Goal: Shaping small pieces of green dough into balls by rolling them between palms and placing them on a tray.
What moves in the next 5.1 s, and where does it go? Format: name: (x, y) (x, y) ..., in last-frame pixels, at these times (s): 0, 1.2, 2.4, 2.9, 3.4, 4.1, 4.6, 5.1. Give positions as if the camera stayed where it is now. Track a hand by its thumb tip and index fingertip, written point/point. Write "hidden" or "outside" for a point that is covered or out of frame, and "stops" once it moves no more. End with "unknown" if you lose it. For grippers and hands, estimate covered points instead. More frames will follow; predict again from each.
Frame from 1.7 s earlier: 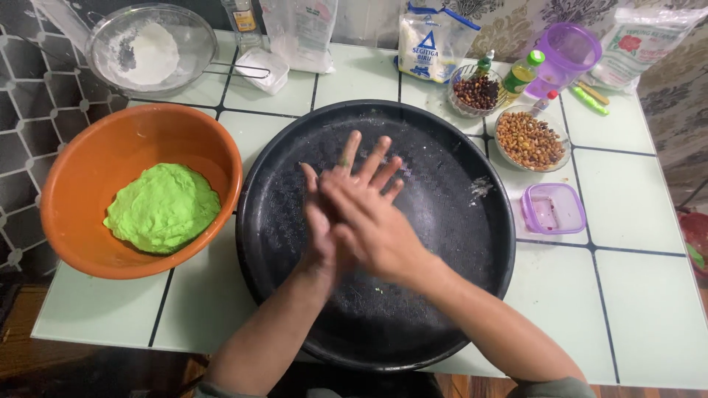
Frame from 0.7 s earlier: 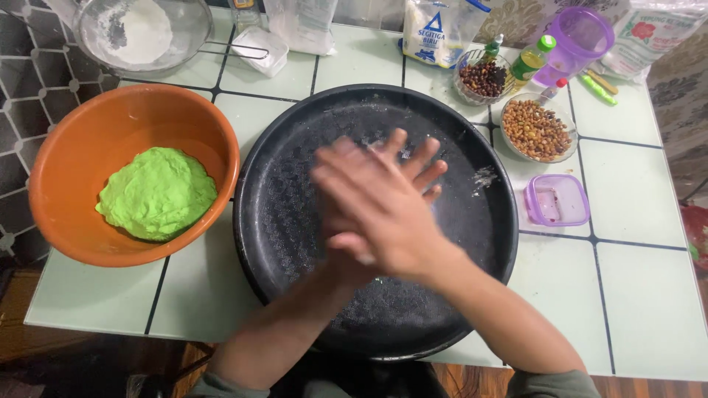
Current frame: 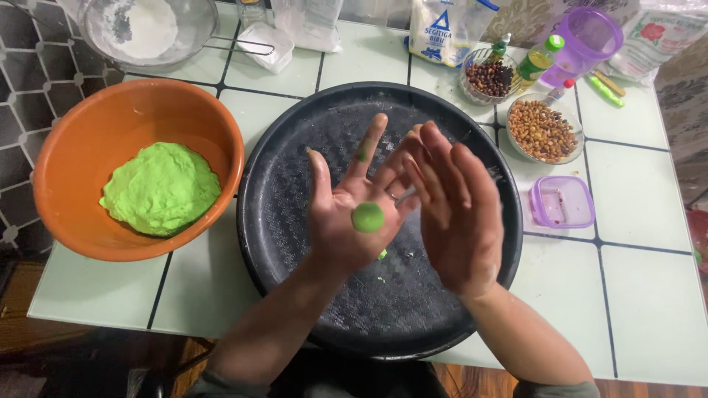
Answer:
smooth green dough ball: (368, 217) (372, 211) hidden hidden hidden hidden hidden (384, 238)
left hand: (310, 151)/(383, 116) (300, 161)/(363, 109) (357, 187)/(364, 169) (349, 189)/(380, 149) (332, 162)/(405, 141) (326, 159)/(397, 134) (356, 170)/(405, 151) (335, 171)/(393, 134)
right hand: (471, 206)/(453, 145) (375, 285)/(426, 207) (351, 247)/(335, 219) (356, 225)/(345, 182) (335, 248)/(326, 205) (339, 241)/(334, 196) (344, 236)/(339, 188) (348, 239)/(349, 187)

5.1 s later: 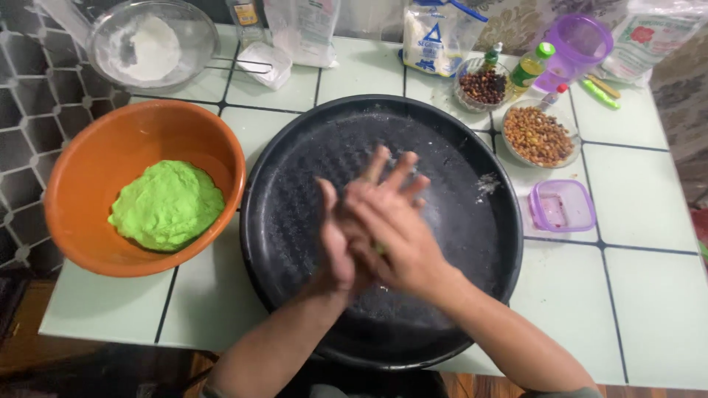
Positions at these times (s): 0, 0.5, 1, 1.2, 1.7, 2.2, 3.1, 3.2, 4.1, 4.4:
left hand: (329, 181)/(385, 144) (333, 176)/(398, 148) (321, 168)/(390, 141) (325, 164)/(399, 139) (334, 216)/(348, 159) (332, 162)/(406, 138) (330, 159)/(388, 133) (329, 157)/(387, 140) (328, 164)/(399, 140) (342, 169)/(408, 145)
right hand: (343, 248)/(343, 197) (331, 258)/(324, 215) (345, 236)/(344, 181) (331, 255)/(327, 201) (338, 240)/(336, 183) (337, 254)/(330, 201) (334, 245)/(330, 194) (339, 240)/(334, 192) (333, 246)/(326, 198) (335, 245)/(322, 199)

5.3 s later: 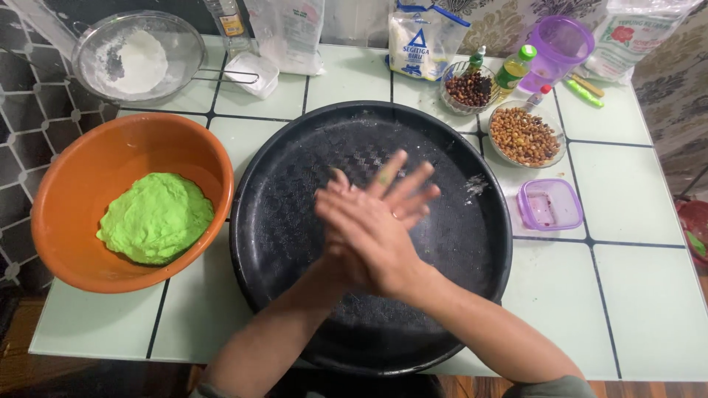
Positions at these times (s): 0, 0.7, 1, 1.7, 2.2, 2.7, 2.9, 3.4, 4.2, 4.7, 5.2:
smooth green dough ball: hidden (364, 233) (366, 232) (359, 221) (359, 227) (360, 234) (363, 244) (368, 250) (344, 221) hidden hidden
left hand: (317, 168)/(378, 139) (311, 168)/(372, 136) (308, 166)/(376, 135) (306, 171)/(367, 139) (322, 181)/(385, 145) (301, 171)/(371, 136) (306, 173)/(387, 144) (319, 179)/(405, 160) (295, 164)/(354, 138) (349, 194)/(393, 156) (331, 190)/(384, 159)
right hand: (334, 235)/(325, 196) (337, 233)/(337, 182) (337, 233)/(344, 176) (390, 215)/(377, 143) (355, 250)/(334, 177) (381, 224)/(376, 177) (379, 217)/(358, 198) (357, 223)/(354, 214) (416, 242)/(391, 229) (329, 262)/(323, 202) (327, 275)/(307, 218)

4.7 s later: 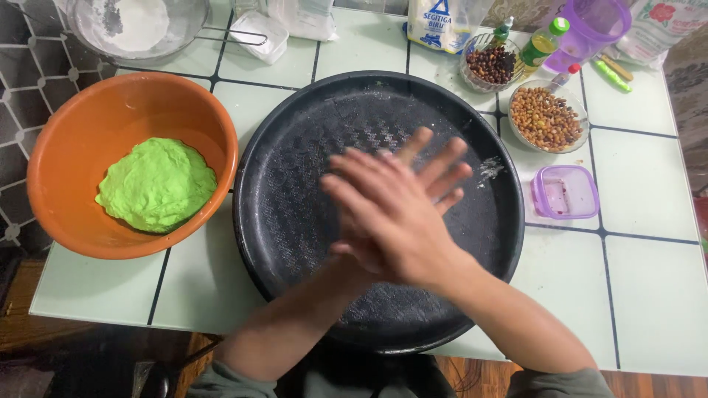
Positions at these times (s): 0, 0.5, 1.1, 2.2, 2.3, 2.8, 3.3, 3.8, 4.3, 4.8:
smooth green dough ball: hidden hidden hidden (355, 212) (359, 214) (357, 227) (400, 119) (377, 116) stops
left hand: (364, 170)/(413, 131) (344, 165)/(401, 134) (335, 176)/(386, 137) (309, 147)/(376, 116) (313, 146)/(383, 118) (313, 156)/(372, 139) (376, 238)/(367, 206) (381, 247)/(370, 215) (382, 252)/(372, 216) (378, 257)/(377, 221)
right hand: (341, 241)/(337, 176) (338, 255)/(320, 193) (335, 260)/(317, 186) (371, 221)/(356, 184) (365, 231)/(355, 195) (355, 240)/(343, 215) (391, 130)/(393, 115) (374, 122)/(376, 98) (395, 129)/(385, 94) (397, 140)/(381, 102)

